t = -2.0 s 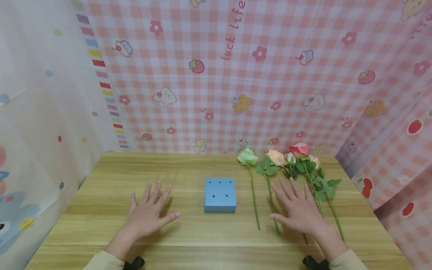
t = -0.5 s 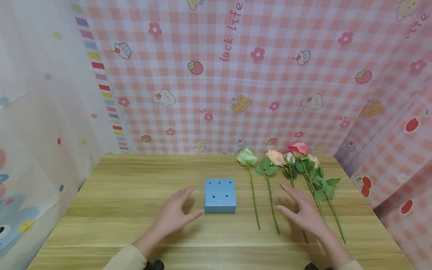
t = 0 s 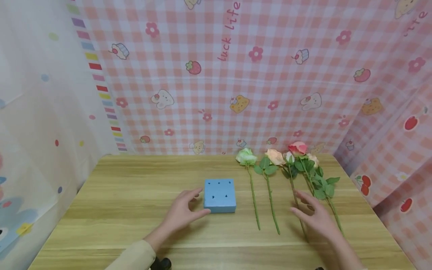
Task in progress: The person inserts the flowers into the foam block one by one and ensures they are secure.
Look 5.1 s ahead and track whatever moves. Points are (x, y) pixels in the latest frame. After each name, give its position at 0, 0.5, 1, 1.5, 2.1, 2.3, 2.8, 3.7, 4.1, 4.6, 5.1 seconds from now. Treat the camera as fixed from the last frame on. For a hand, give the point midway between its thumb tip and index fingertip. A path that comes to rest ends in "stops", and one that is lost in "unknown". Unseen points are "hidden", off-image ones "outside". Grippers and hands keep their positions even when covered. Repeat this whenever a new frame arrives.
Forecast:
white rose: (292, 183) (292, 183) (292, 183) (292, 183) (293, 184) (293, 184) (292, 184) (284, 170) (270, 161) (247, 153) (238, 145)
right hand: (288, 195) (295, 199) (293, 202) (290, 203) (291, 203) (292, 203) (292, 203) (284, 192) (271, 188) (253, 183) (240, 176)

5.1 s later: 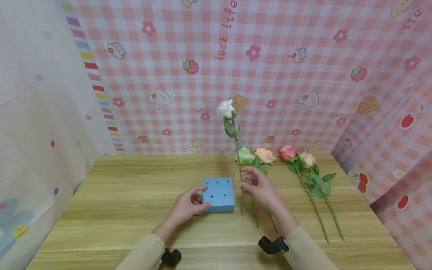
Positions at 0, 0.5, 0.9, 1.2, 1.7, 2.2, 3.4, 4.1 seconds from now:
white rose: (236, 144) (226, 136) (221, 134) (218, 132) (210, 131) (204, 133) (203, 143) (204, 142)
right hand: (238, 176) (227, 171) (221, 168) (218, 166) (211, 164) (206, 162) (206, 171) (209, 171)

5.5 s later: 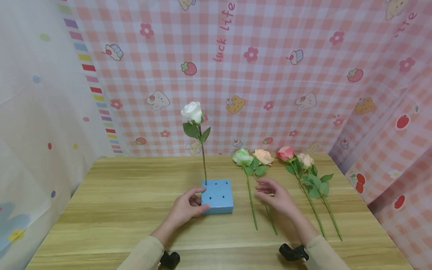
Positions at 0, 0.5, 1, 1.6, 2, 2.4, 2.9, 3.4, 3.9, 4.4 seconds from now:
peach-orange rose: (259, 179) (259, 179) (259, 179) (259, 179) (259, 179) (261, 185) (263, 185) (263, 184) (262, 181) (267, 168)
right hand: (254, 184) (264, 189) (264, 194) (261, 199) (261, 200) (261, 200) (266, 198) (266, 197) (268, 195) (269, 189)

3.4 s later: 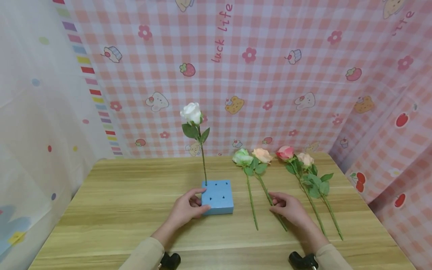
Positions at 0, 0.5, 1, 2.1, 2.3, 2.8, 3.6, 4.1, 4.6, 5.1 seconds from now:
peach-orange rose: (263, 184) (262, 181) (266, 168) (248, 154) (245, 151) (239, 145) (225, 136) (221, 132) (216, 133) (216, 138)
right hand: (266, 197) (269, 195) (269, 189) (249, 182) (245, 180) (237, 175) (222, 166) (217, 163) (215, 164) (214, 167)

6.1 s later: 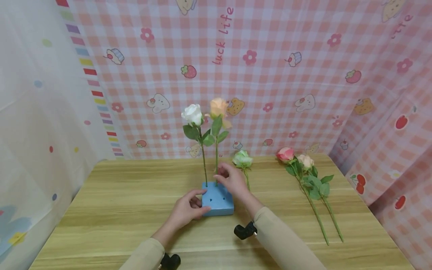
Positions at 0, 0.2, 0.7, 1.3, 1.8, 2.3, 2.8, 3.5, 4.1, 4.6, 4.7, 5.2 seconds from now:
right hand: (214, 172) (215, 173) (215, 173) (224, 178) (238, 185) (260, 194) (283, 197) (303, 198) (309, 200) (307, 201) (306, 202) (304, 204)

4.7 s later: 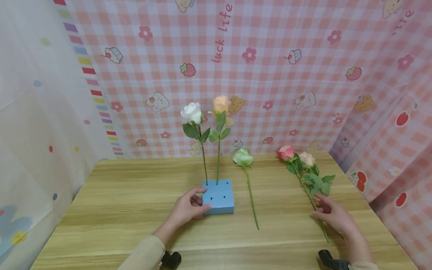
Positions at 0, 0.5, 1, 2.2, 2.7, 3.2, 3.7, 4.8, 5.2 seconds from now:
red-pink rose: (304, 187) (302, 186) (300, 187) (291, 187) (286, 172) (277, 159) (267, 149) (247, 136) (243, 133)
right hand: (307, 200) (305, 203) (303, 203) (286, 198) (278, 192) (268, 185) (257, 178) (237, 167) (232, 164)

